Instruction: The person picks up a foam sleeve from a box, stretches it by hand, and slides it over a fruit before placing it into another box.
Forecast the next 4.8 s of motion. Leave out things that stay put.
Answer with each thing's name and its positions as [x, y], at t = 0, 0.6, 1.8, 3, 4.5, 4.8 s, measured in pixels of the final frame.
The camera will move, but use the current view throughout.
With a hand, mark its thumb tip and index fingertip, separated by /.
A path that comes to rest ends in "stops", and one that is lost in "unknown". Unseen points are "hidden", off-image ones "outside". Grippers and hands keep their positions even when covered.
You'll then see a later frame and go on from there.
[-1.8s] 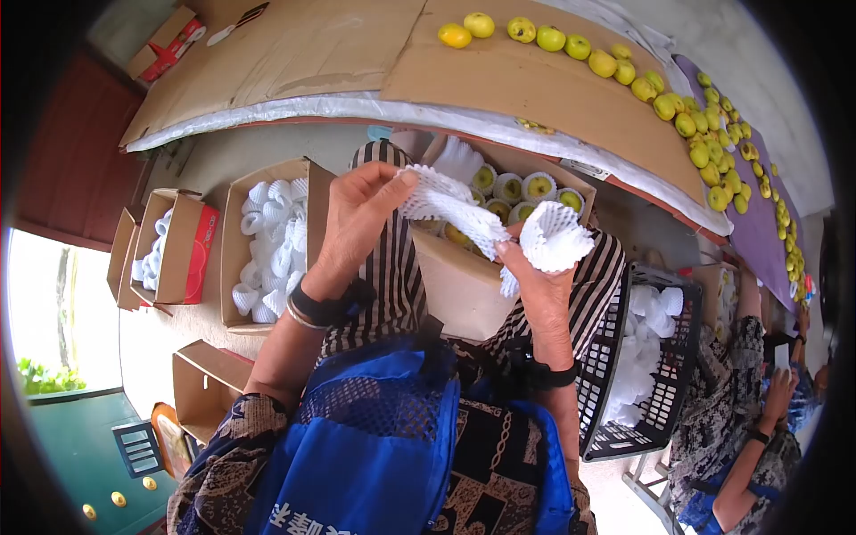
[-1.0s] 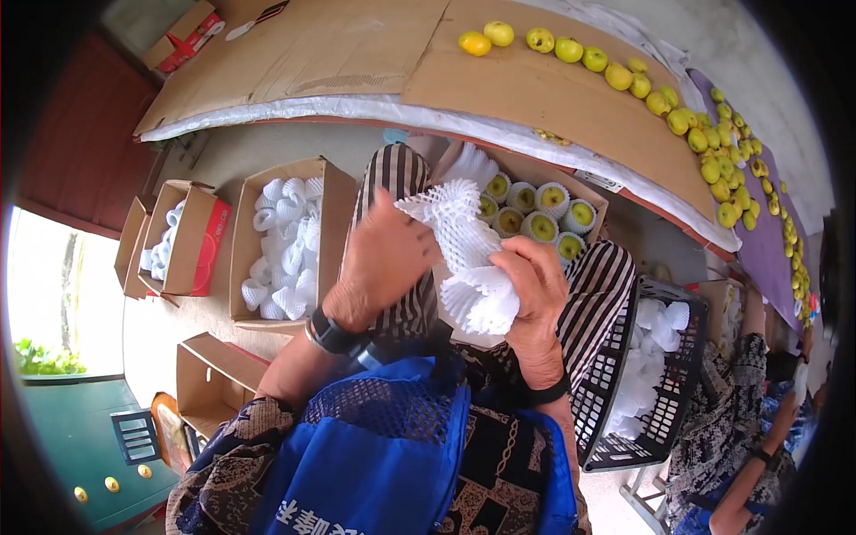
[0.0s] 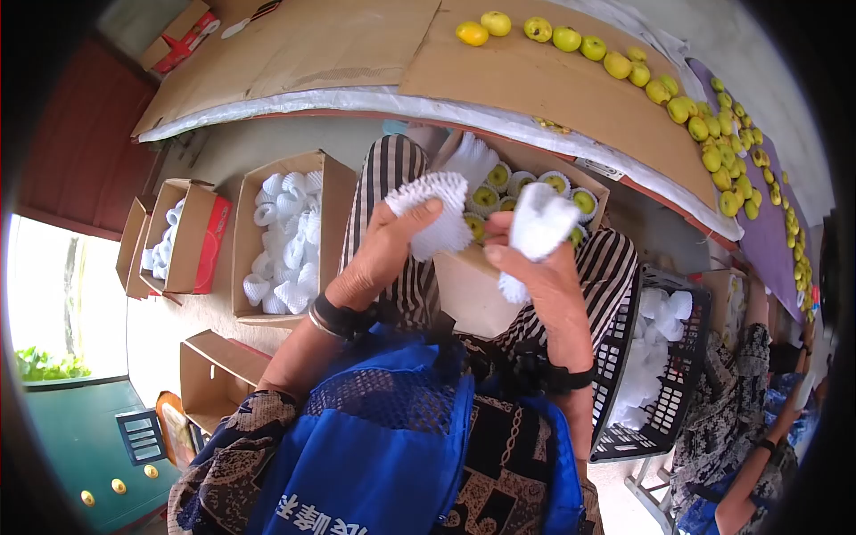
bundle of white foam sleeves: [538, 230] [488, 233] [442, 239] [511, 254] [494, 251] [475, 249]
left hand: [435, 202]/[452, 190] [443, 206]/[466, 213] [470, 249]/[474, 199] [535, 217]/[523, 218] [511, 200]/[512, 188] [491, 195]/[494, 188]
right hand: [489, 253]/[495, 226] [452, 257]/[456, 228] [421, 298]/[423, 243] [489, 304]/[485, 286] [484, 304]/[492, 287] [469, 299]/[474, 287]

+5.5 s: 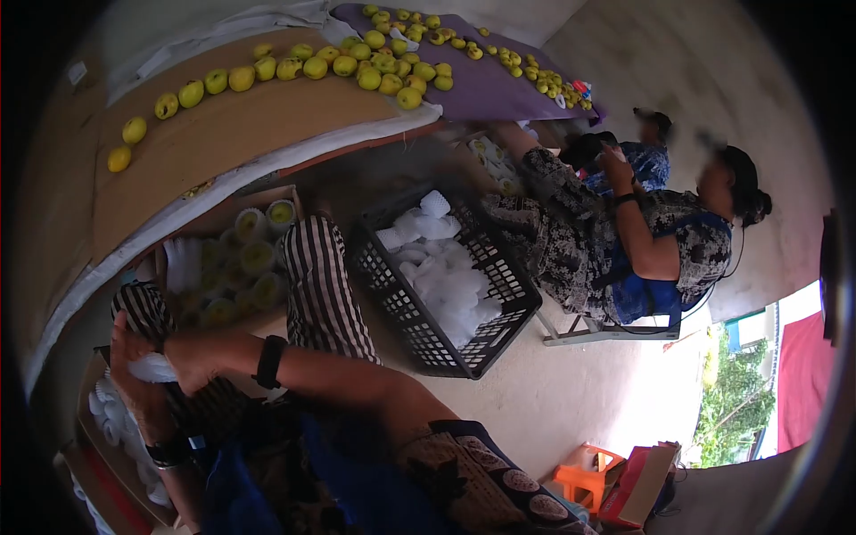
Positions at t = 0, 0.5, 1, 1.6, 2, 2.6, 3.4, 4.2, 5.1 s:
bundle of white foam sleeves: [152, 368] [159, 364] [152, 362] [146, 365] [152, 362] [155, 372] [144, 392] [153, 376] [153, 377]
left hand: [114, 330]/[124, 312] [135, 336]/[138, 317] [134, 339]/[138, 331] [127, 344]/[131, 323] [133, 337]/[138, 318] [136, 339]/[145, 333] [126, 424]/[116, 384] [155, 477]/[152, 469] [111, 480]/[113, 479]
right hand: [193, 393]/[194, 379] [191, 367]/[186, 359] [170, 382]/[162, 368] [174, 376]/[165, 364] [178, 374]/[168, 362] [174, 408]/[140, 335] [171, 413]/[165, 397] [164, 411]/[163, 397] [163, 412]/[162, 399]

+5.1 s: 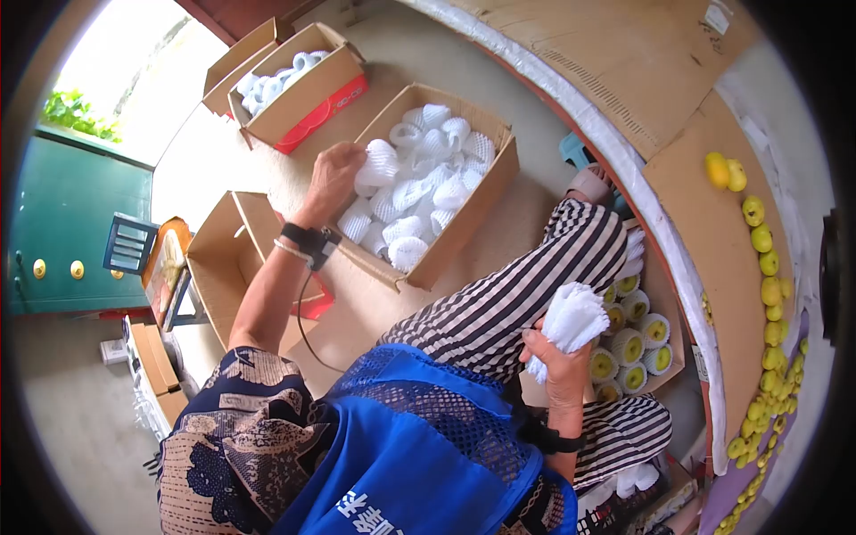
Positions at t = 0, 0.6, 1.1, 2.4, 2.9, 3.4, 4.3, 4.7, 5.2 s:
bundle of white foam sleeves: [570, 324] [655, 364] [665, 393] [658, 417] [683, 447] [601, 426] [571, 419] [648, 389] [661, 394]
white foam net sleeve: [377, 165] [606, 299] [631, 385] hidden [674, 402] [652, 368] [632, 359] [619, 347] [614, 361]
left hand: [363, 156]/[363, 157] [596, 272]/[599, 260] [658, 347]/[658, 345] [635, 332]/[641, 320] [670, 312]/[653, 320] [663, 353]/[661, 359] [635, 329]/[641, 333] [638, 320]/[649, 327] [639, 336]/[642, 334]
right hand: [529, 335]/[539, 325] [596, 350]/[644, 325] [648, 397]/[679, 389] [638, 423]/[677, 413] [664, 436]/[683, 419] [607, 422]/[636, 419] [587, 420]/[614, 413] [610, 388]/[635, 370] [623, 396]/[645, 366]

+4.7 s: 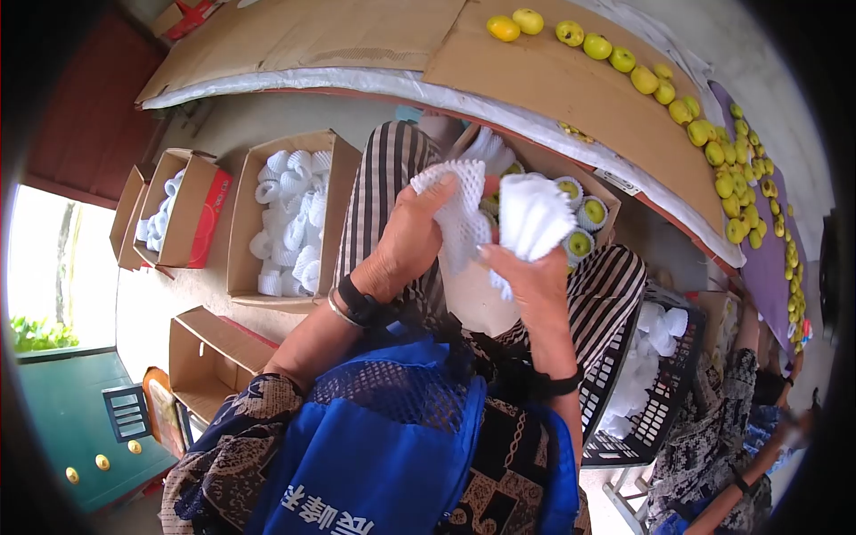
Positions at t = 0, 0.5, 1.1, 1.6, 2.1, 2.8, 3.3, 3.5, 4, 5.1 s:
bundle of white foam sleeves: [531, 225] [538, 216] [489, 228] [479, 223] [474, 251] [452, 220] [431, 203] [399, 213] [367, 317] [419, 231]
left hand: [447, 175]/[478, 175] [460, 185]/[475, 184] [510, 248]/[491, 185] [495, 239]/[492, 190] [504, 253]/[521, 179] [482, 186]/[497, 156] [488, 232]/[446, 164] [416, 216]/[421, 162] [393, 372]/[402, 286] [432, 182]/[444, 181]
right hand: [486, 249]/[504, 219] [491, 243]/[504, 207] [450, 262]/[468, 224] [449, 301]/[459, 239] [433, 319]/[439, 269] [441, 226]/[455, 197] [441, 242]/[464, 213] [425, 245]/[445, 210] [373, 331]/[372, 286] [415, 268]/[431, 236]

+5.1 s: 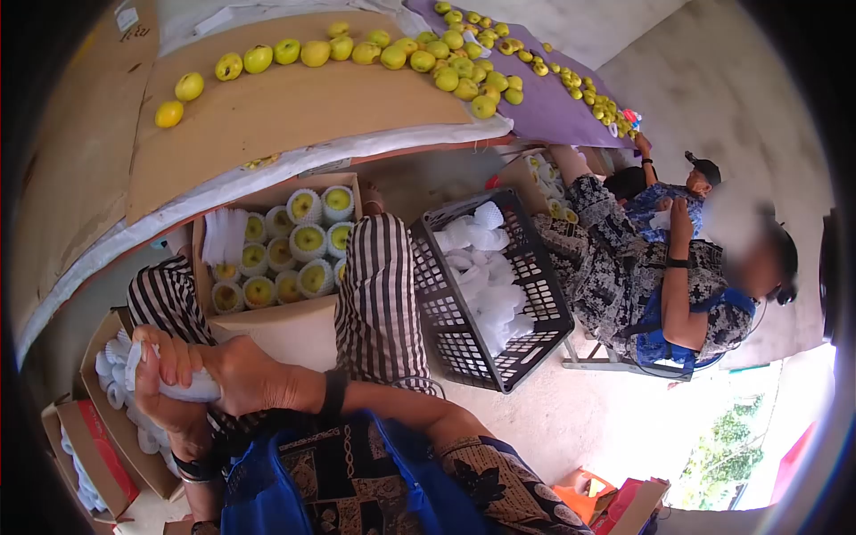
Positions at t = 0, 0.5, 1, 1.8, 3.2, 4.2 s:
bundle of white foam sleeves: [177, 377] [187, 384] [182, 392] [169, 417] [170, 354] [275, 268]
white foam net sleeve: hidden hidden hidden hidden [144, 413] [204, 302]
left hand: [144, 349]/[151, 339] [164, 353]/[172, 346] [170, 375]/[165, 353] [172, 448]/[133, 387] [126, 403]/[124, 390] [200, 334]/[173, 313]
right hand: [208, 395]/[196, 364] [217, 403]/[200, 385] [229, 440]/[188, 387] [198, 444]/[178, 401] [161, 390]/[152, 351] [235, 297]/[250, 245]

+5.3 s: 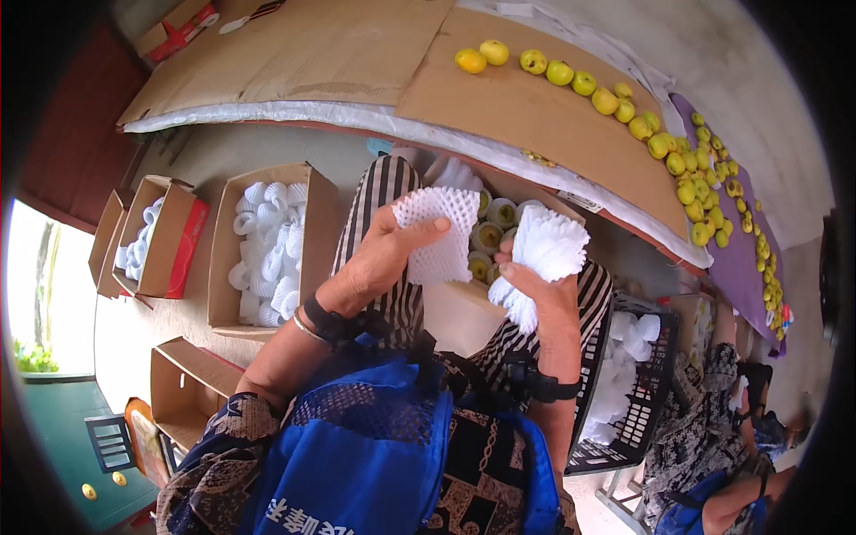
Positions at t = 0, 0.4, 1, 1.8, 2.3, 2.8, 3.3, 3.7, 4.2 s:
bundle of white foam sleeves: [543, 257] [503, 257] [496, 265] [526, 262] [511, 305] [503, 304] [474, 297] [454, 249] [480, 283]
left hand: [447, 225]/[461, 209] [472, 241]/[483, 219] [509, 303]/[498, 227] [509, 345]/[520, 287] [497, 349]/[509, 315] [477, 332]/[484, 309] [447, 339]/[455, 319] [460, 300]/[463, 274] [461, 316]/[457, 269]
right hand: [499, 270]/[515, 235] [458, 274]/[474, 233] [459, 271]/[464, 245] [488, 279]/[502, 249] [522, 286]/[523, 250] [512, 261]/[512, 262] [463, 288]/[470, 292] [504, 248]/[481, 234] [474, 275]/[473, 264]

